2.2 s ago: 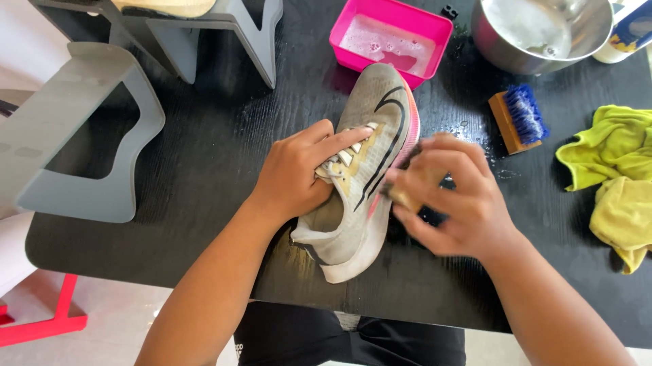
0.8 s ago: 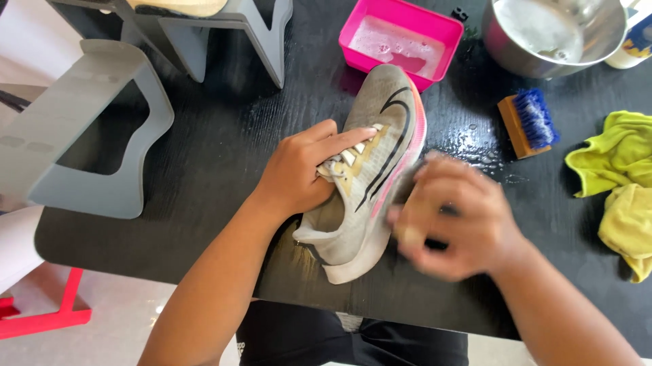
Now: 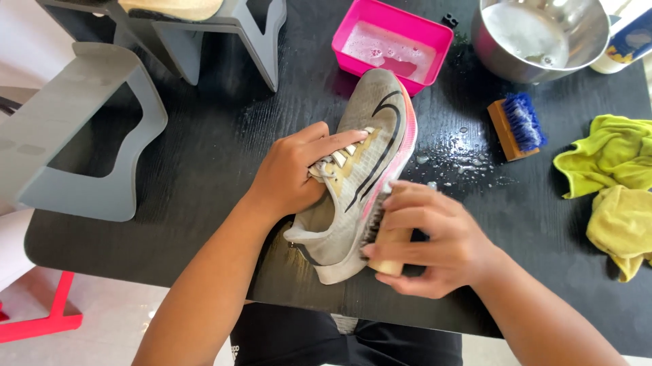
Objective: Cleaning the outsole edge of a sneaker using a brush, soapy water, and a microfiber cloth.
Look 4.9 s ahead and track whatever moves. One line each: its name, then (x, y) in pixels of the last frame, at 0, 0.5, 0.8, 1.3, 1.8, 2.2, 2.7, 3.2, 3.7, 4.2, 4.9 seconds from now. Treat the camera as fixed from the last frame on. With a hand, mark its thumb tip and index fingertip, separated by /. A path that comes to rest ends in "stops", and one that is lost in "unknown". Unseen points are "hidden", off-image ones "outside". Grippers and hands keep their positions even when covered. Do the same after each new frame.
wooden brush with dark bristles: (387, 236) (405, 201) (389, 232) (411, 206) (383, 251) (386, 240) (395, 217) (410, 207) (379, 267) (395, 218) (401, 207)
right hand: (380, 272)/(368, 256) (385, 227)/(386, 210) (375, 264)/(384, 262) (393, 232)/(390, 212) (367, 287)/(361, 273) (373, 270)/(365, 253) (381, 239)/(380, 228) (393, 236)/(395, 216) (369, 294)/(353, 280) (378, 245)/(374, 226) (387, 228)/(378, 216)

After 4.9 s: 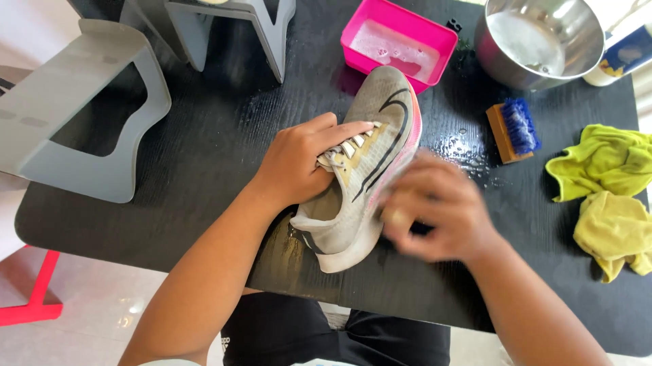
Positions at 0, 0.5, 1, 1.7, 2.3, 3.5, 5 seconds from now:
wooden brush with dark bristles: (403, 197) (417, 201) (416, 169) (394, 229) (390, 221) (417, 202) (391, 233)
right hand: (389, 217)/(380, 205) (406, 223)/(402, 204) (389, 188)/(400, 166) (384, 269)/(380, 251) (378, 255)/(386, 261) (399, 215)/(414, 229) (369, 263)/(385, 264)

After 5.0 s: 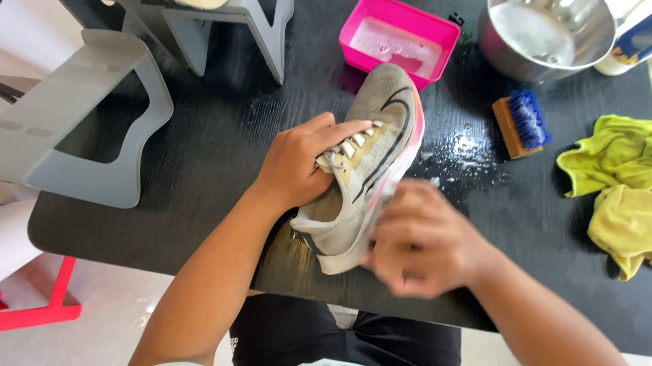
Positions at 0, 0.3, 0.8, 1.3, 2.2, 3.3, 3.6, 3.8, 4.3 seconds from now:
wooden brush with dark bristles: (392, 234) (388, 236) (415, 186) (432, 185) (454, 144) (388, 238) (401, 213) (393, 233) (401, 206)
right hand: (370, 266)/(386, 266) (373, 273)/(363, 267) (393, 208)/(395, 196) (412, 213)/(415, 195) (425, 158)/(433, 140) (376, 270)/(370, 260) (372, 229)/(387, 243) (381, 245)/(388, 248) (377, 240)/(380, 228)

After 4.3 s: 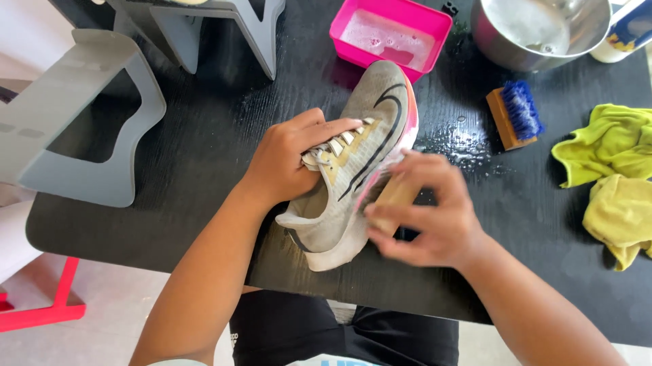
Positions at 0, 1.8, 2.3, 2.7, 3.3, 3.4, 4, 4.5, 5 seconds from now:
wooden brush with dark bristles: (391, 199) (395, 193) (394, 190) (392, 185) (381, 213) (370, 229) (400, 171) (412, 167) (380, 200)
left hand: (331, 155)/(357, 122) (471, 300)/(477, 327) (314, 180)/(341, 118) (325, 175)/(347, 118) (340, 151)/(368, 116) (338, 151)/(365, 118) (335, 152)/(361, 118) (334, 147)/(360, 117) (336, 145)/(356, 118)
right hand: (367, 234)/(370, 222) (374, 226)/(377, 210) (370, 227)/(367, 202) (368, 223)/(364, 198) (363, 255)/(364, 200) (355, 268)/(354, 214) (373, 201)/(383, 167) (388, 210)/(395, 165) (365, 239)/(366, 197)

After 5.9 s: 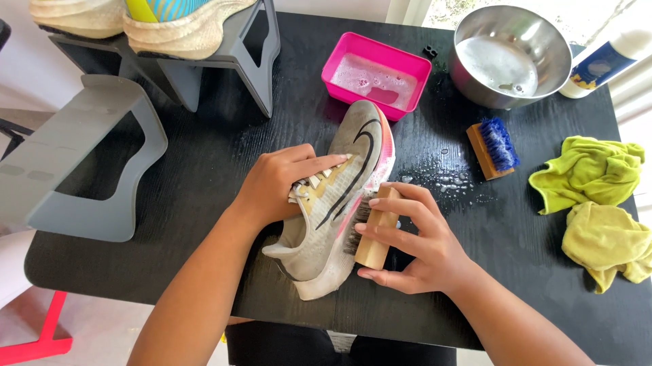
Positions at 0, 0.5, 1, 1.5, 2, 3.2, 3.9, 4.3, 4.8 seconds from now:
wooden brush with dark bristles: (373, 227) (373, 225) (393, 198) (387, 217) (371, 248) (376, 227) (367, 252) (367, 236) (424, 175)
right hand: (360, 272)/(359, 231) (361, 271)/(359, 230) (370, 241)/(379, 202) (365, 254)/(370, 218) (361, 292)/(357, 250) (361, 256)/(359, 228) (360, 277)/(348, 257) (350, 265)/(349, 235) (394, 210)/(408, 168)

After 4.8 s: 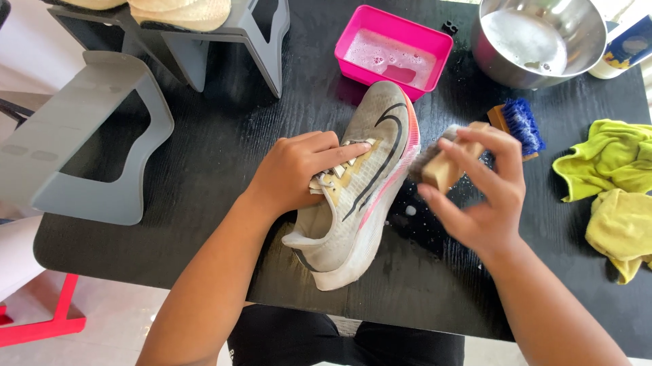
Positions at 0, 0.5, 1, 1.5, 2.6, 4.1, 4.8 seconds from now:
wooden brush with dark bristles: (448, 159) (415, 188) (440, 158) (400, 211) (428, 169) (396, 222) (379, 254)
right hand: (415, 196)/(431, 151) (401, 221)/(411, 180) (410, 197)/(423, 165) (386, 245)/(391, 216) (409, 192)/(418, 157) (364, 253)/(381, 218) (365, 290)/(363, 249)

